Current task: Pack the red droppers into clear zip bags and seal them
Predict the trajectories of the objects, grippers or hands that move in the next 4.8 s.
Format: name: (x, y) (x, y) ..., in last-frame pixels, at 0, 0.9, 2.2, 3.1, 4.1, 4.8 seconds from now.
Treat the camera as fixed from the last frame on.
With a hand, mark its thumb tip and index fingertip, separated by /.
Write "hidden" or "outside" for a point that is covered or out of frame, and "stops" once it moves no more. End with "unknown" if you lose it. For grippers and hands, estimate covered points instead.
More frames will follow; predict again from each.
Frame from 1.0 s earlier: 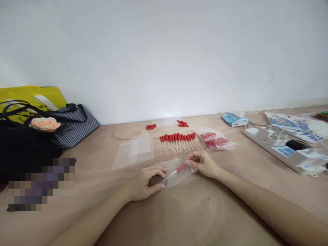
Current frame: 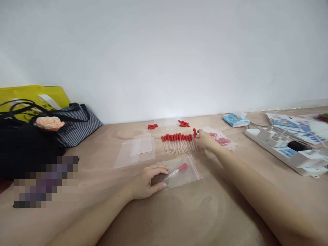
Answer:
red-bulb dropper: (199, 143) (207, 149) (186, 167) (181, 172) stops
red-bulb dropper: hidden (195, 140) (195, 140) (195, 140) (196, 137) (199, 151)

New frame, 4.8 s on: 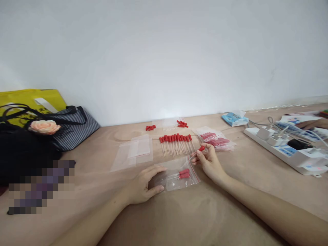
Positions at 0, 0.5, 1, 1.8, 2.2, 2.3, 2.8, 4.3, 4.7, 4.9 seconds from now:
red-bulb dropper: (197, 152) (180, 167) (175, 170) (176, 174) stops
red-bulb dropper: (191, 142) (191, 142) (191, 142) (192, 142) (194, 138) (196, 140) (199, 149) (176, 172) stops
right hand: (197, 151)/(201, 147) (185, 165)/(184, 167) (184, 166)/(186, 170) (194, 142)/(192, 139) (193, 140)/(194, 131) (194, 140)/(195, 130) (198, 147)/(201, 142) (188, 161)/(190, 168) (192, 141)/(192, 139) (188, 140)/(190, 137)

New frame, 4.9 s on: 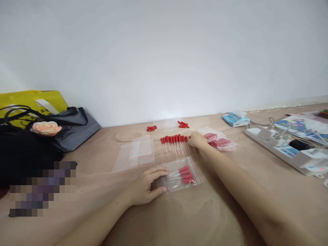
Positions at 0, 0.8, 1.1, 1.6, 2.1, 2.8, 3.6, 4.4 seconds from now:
clear zip bag: (180, 175) (179, 176) (180, 176) (180, 176) (180, 176) (179, 176) (169, 187) (115, 160)
red-bulb dropper: (181, 182) (181, 182) (181, 182) (181, 182) (181, 182) (181, 181) (175, 190) hidden
red-bulb dropper: (181, 178) (181, 178) (181, 178) (181, 178) (181, 178) (180, 178) (174, 187) hidden
red-bulb dropper: (180, 175) (180, 175) (180, 175) (180, 175) (180, 175) (179, 175) (172, 183) hidden
red-bulb dropper: (178, 172) (178, 172) (178, 172) (178, 172) (178, 172) (177, 172) (170, 180) hidden
red-bulb dropper: (191, 143) (206, 149) (200, 153) (186, 161) (179, 168) (176, 169) (168, 176) hidden
left hand: (165, 190)/(171, 175) (165, 189)/(170, 175) (165, 189)/(170, 172) (165, 189)/(170, 168) (166, 189)/(170, 169) (165, 189)/(170, 170) (176, 182)/(175, 167) (122, 153)/(119, 149)
right hand: (190, 141)/(191, 138) (205, 144)/(211, 141) (204, 146)/(208, 145) (189, 159)/(193, 157) (186, 162)/(185, 165) (185, 162)/(184, 165) (185, 166)/(181, 165) (185, 166)/(183, 161)

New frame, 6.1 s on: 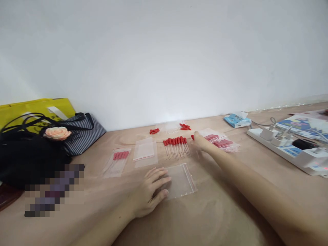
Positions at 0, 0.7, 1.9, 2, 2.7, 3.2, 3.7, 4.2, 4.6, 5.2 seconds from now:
clear zip bag: (175, 182) (176, 181) (181, 176) stops
red-bulb dropper: (192, 147) (200, 157) (185, 174) (185, 175) (187, 172) (183, 174) stops
red-bulb dropper: hidden (187, 146) (187, 146) (187, 146) (187, 146) (187, 146) (187, 146) (192, 144) (206, 153) (189, 166)
left hand: (167, 193)/(173, 180) (166, 198)/(170, 174) (172, 193)/(176, 171) (172, 193)/(176, 171) (166, 188)/(169, 171) (167, 189)/(170, 173) (167, 189)/(170, 176) (166, 189)/(170, 177) (167, 189)/(170, 177) (165, 188)/(169, 172)

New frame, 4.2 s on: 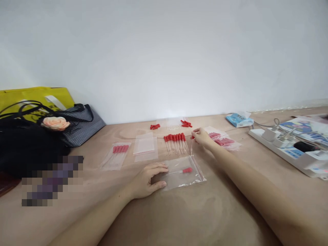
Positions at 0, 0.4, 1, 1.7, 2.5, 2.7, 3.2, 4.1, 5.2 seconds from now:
red-bulb dropper: (193, 141) (207, 151) (191, 163) (181, 168) stops
red-bulb dropper: (185, 142) (185, 142) (185, 142) (185, 142) (184, 141) (186, 140) (209, 149) (185, 164) (178, 165)
left hand: (166, 184)/(170, 173) (166, 184)/(170, 172) (164, 183)/(169, 168) (165, 183)/(169, 169) (165, 184)/(170, 171) (165, 185)/(169, 172) (165, 183)/(166, 174) (165, 183)/(169, 168) (165, 184)/(175, 182)
right hand: (191, 133)/(192, 133) (210, 140)/(210, 139) (196, 157)/(198, 156) (190, 171)/(189, 165) (181, 134)/(181, 136) (186, 130)/(187, 133) (214, 139)/(216, 141) (192, 161)/(192, 159) (185, 140)/(186, 138)

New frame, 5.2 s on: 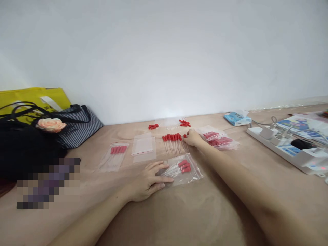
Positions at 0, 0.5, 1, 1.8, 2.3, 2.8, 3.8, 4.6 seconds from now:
red-bulb dropper: (186, 141) (203, 143) (203, 155) (191, 165) (182, 171) (183, 177) (181, 175) (181, 175)
red-bulb dropper: hidden (182, 141) (182, 141) (182, 141) (182, 141) (182, 141) (190, 141) (194, 164)
left hand: (163, 184)/(174, 182) (164, 183)/(175, 175) (164, 184)/(173, 172) (164, 184)/(170, 167) (165, 186)/(171, 169) (165, 184)/(170, 170) (163, 187)/(170, 170) (167, 192)/(171, 170)
right hand: (183, 140)/(185, 138) (201, 140)/(201, 130) (202, 151)/(205, 147) (194, 165)/(197, 163) (188, 167)/(197, 174) (192, 185)/(191, 176) (188, 141)/(189, 133) (202, 157)/(202, 156)

